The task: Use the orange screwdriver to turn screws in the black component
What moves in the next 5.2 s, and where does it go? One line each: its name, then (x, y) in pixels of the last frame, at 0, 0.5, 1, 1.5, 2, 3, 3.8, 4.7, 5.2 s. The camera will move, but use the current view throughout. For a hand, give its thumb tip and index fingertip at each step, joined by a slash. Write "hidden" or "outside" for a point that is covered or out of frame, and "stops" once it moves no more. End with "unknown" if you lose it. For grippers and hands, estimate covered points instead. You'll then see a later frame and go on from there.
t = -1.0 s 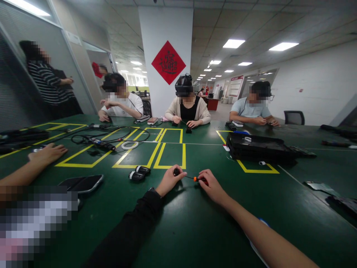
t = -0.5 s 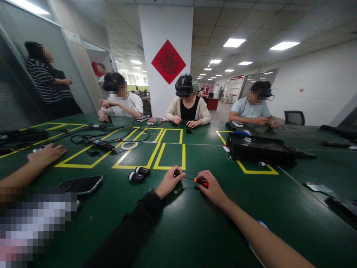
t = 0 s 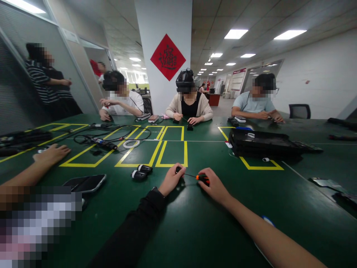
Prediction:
left hand: (185, 168)/(184, 171) (186, 170)/(185, 170) (186, 170)/(185, 169) (186, 169)/(185, 168) (186, 172)/(185, 169) (187, 177)/(185, 173) (189, 179)/(184, 174) (188, 175)/(185, 172) (188, 175)/(185, 173)

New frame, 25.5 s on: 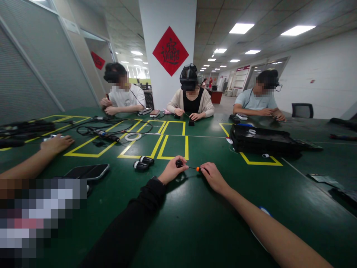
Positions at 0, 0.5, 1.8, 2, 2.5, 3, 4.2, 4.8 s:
orange and black screwdriver: (199, 169) (198, 170) (199, 178) (199, 178) (198, 177) (198, 177) (199, 176) (198, 174)
right hand: (202, 169)/(199, 170) (202, 170)/(199, 170) (198, 180)/(197, 177) (198, 181)/(197, 177) (198, 180)/(197, 177) (199, 181)/(197, 177) (200, 181)/(196, 178) (200, 179)/(197, 175)

